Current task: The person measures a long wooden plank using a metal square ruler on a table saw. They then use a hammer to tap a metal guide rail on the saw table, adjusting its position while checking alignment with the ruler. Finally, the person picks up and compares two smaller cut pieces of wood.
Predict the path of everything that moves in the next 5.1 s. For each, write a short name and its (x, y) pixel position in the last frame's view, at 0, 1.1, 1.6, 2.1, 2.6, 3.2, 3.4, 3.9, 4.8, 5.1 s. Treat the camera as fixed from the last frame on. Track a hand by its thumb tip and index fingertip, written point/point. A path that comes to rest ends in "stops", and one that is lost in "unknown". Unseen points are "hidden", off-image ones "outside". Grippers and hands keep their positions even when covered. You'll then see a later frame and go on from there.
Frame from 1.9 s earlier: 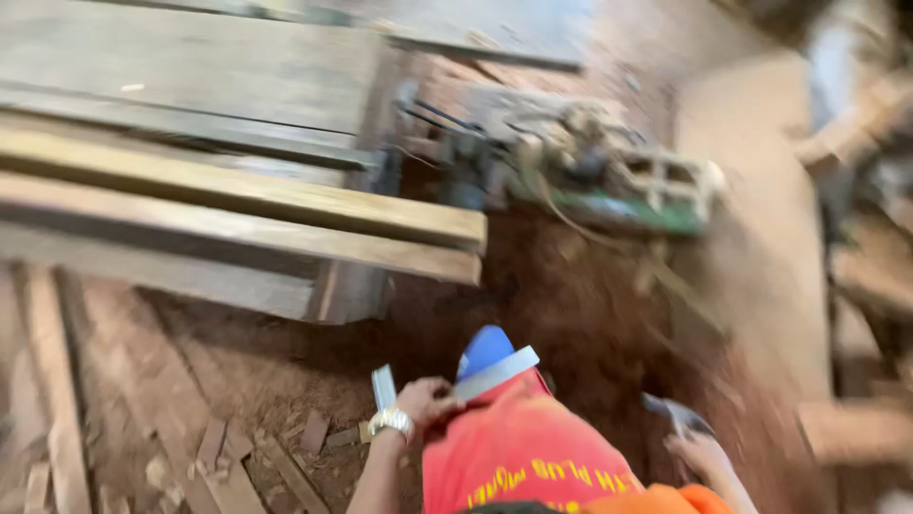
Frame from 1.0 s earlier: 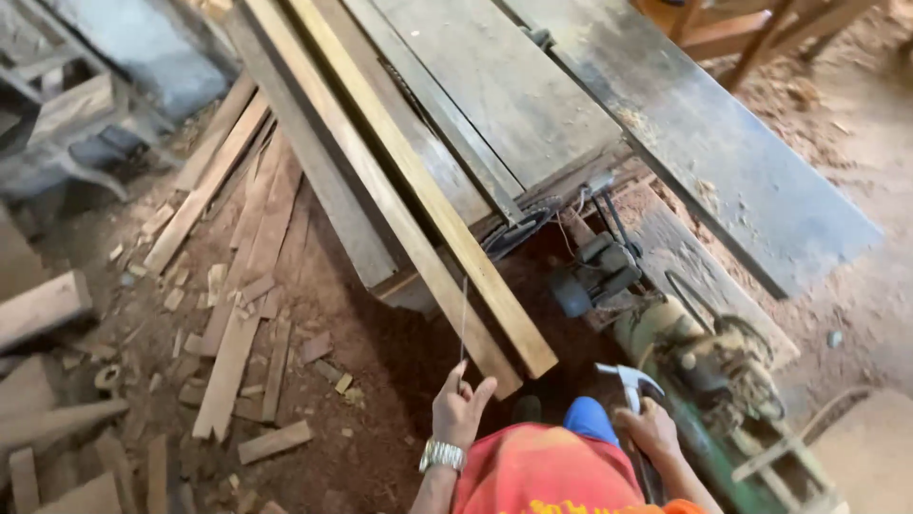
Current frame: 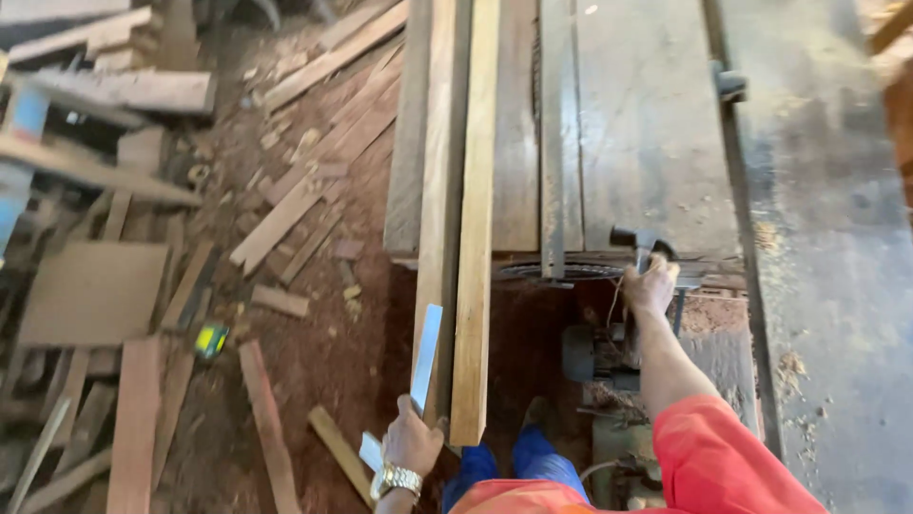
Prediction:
metal try square: (422, 368) (410, 392) (370, 362) (359, 350) (349, 338) (377, 323) (379, 325) (375, 327) (374, 341) (372, 335)
claw hammer: (642, 260) (667, 264) stops
long reddish-brown plank: (442, 171) (436, 185) (418, 173) (415, 191) (411, 249) (413, 262) (418, 255) (414, 257) (403, 173) (404, 148)
left hand: (442, 421)/(407, 403) (436, 450)/(430, 422) (389, 413)/(402, 408) (398, 387)/(408, 385) (320, 359)/(325, 351) (342, 332)/(354, 312) (341, 333)/(356, 314) (347, 335)/(354, 317) (346, 353)/(351, 333) (345, 349)/(347, 332)
right hand: (628, 266)/(649, 256) (440, 453)/(461, 407) (443, 385)/(451, 388) (449, 366)/(452, 367) (437, 352)/(455, 335) (437, 343)/(445, 349) (431, 340)/(439, 343) (432, 343)/(439, 341) (436, 351)/(442, 357) (432, 304)/(438, 303)

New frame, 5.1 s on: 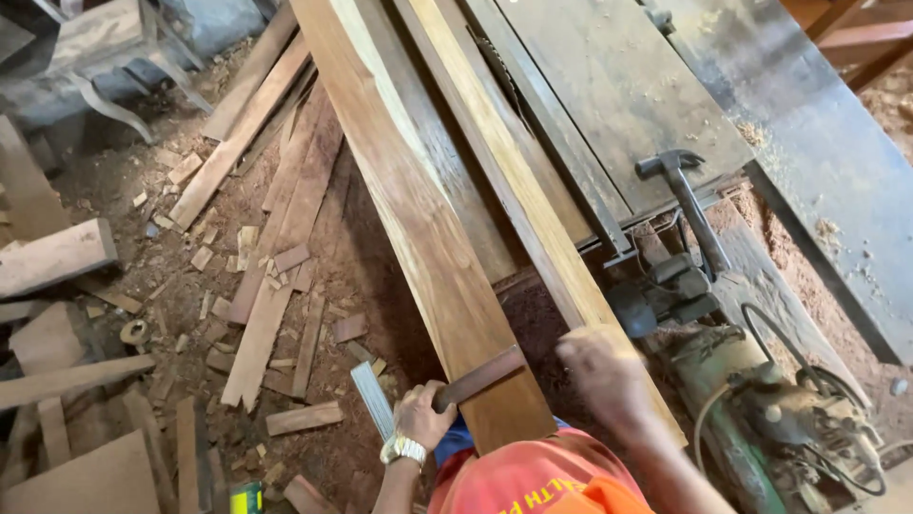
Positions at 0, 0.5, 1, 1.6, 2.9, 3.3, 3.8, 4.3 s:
metal try square: (471, 383) (571, 374) (625, 360) (564, 333) (432, 324) (453, 380) stops
long yellowish plank: (514, 193) (536, 196) (545, 192) (516, 193) (459, 239) (449, 265) (444, 286) (436, 283)
left hand: (453, 408)/(444, 390) (541, 386)/(521, 350) (619, 418)/(574, 366) (584, 402)/(525, 365) (412, 374)/(416, 358) (419, 400)/(419, 371) (428, 399)/(428, 373) (433, 396)/(428, 373)
right hand: (567, 346)/(571, 343) (628, 374)/(610, 379) (632, 373)/(615, 384) (596, 367)/(581, 376) (525, 370)/(531, 351) (523, 383)/(524, 368) (517, 384)/(519, 373) (514, 381)/(517, 371)

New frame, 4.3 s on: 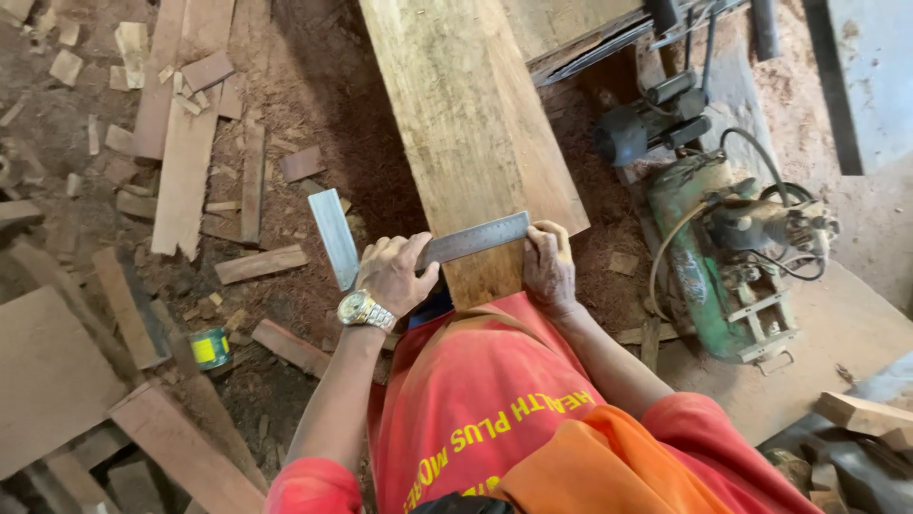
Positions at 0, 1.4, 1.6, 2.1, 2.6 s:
metal try square: (462, 243) (426, 240) (426, 203) (415, 203) hidden
long reddish-brown plank: (531, 143) (524, 121) (522, 91) (494, 95) hidden
long yellowish plank: (439, 121) outside outside outside outside
left hand: (434, 264)/(426, 238) (448, 254)/(431, 244) (440, 238)/(445, 227) (437, 247)/(429, 245) (429, 259)/(425, 248)
right hand: (527, 241)/(531, 229) (525, 240)/(539, 214) (516, 237)/(539, 199) (517, 232)/(536, 191) (541, 223)/(544, 196)

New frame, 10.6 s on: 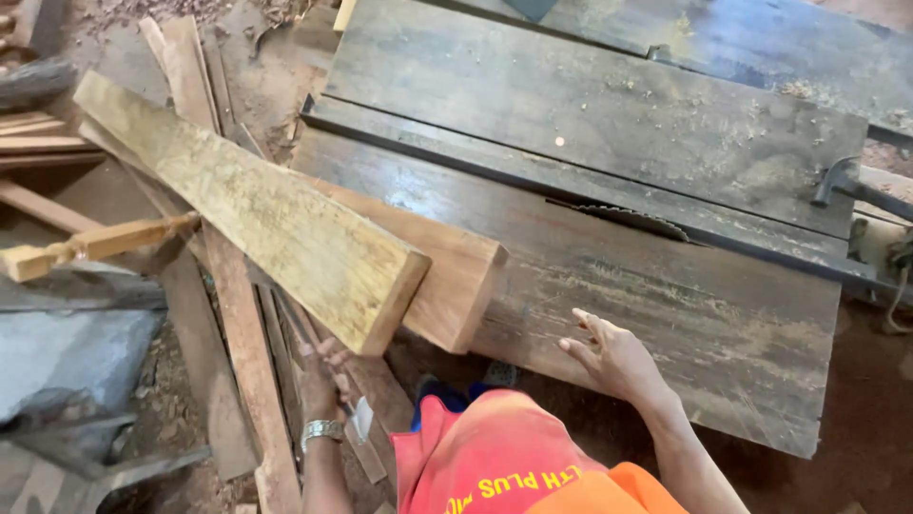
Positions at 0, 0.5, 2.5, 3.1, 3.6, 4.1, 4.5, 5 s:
metal try square: (307, 338) (410, 395) (729, 412) (725, 344) (699, 336) (752, 258) stops
long metal guide rail: (571, 186) (571, 186) (571, 186) (571, 186) (571, 186) (566, 184) (584, 160) (585, 131)
left hand: (301, 349)/(332, 344) (446, 382)/(461, 371) (695, 438)/(683, 461) (713, 369)/(681, 350) (691, 355)/(673, 352) (879, 327)/(870, 327) (912, 237)/(849, 238) (909, 223)/(830, 224)
right hand: (565, 344)/(578, 310) (610, 391)/(612, 371) unknown

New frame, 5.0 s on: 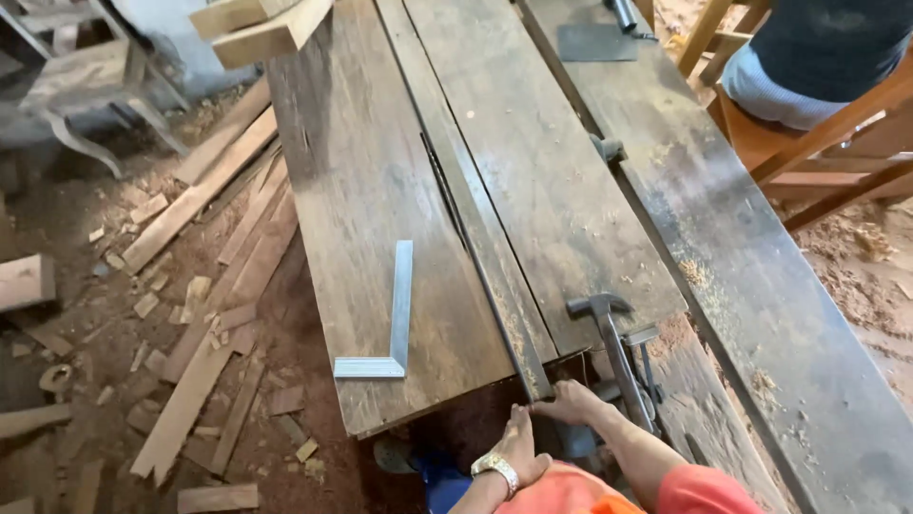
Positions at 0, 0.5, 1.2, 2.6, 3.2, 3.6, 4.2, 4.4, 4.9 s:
claw hammer: (615, 350) (615, 350) (615, 350) (615, 350) (615, 350) (605, 372) (609, 361) (623, 338) (610, 315)
long metal guide rail: (456, 178) (449, 196) (447, 216) (480, 287) (480, 287) (480, 287) (465, 251) (468, 247) (434, 182)
left hand: (552, 473)/(522, 419) (558, 480)/(522, 421) (484, 460)/(485, 452) (525, 452)/(518, 440) (500, 462)/(491, 455) (523, 467)/(518, 462) (540, 441)/(540, 446) (520, 462)/(525, 463) (465, 445)/(465, 443)
right hand: (534, 424)/(557, 417) (544, 434)/(558, 411) (550, 401)/(543, 416) (552, 409)/(556, 401) (584, 421)/(573, 412) (606, 413)/(612, 394) (609, 392)/(623, 387) (625, 364)/(642, 355) (522, 372)/(535, 377)

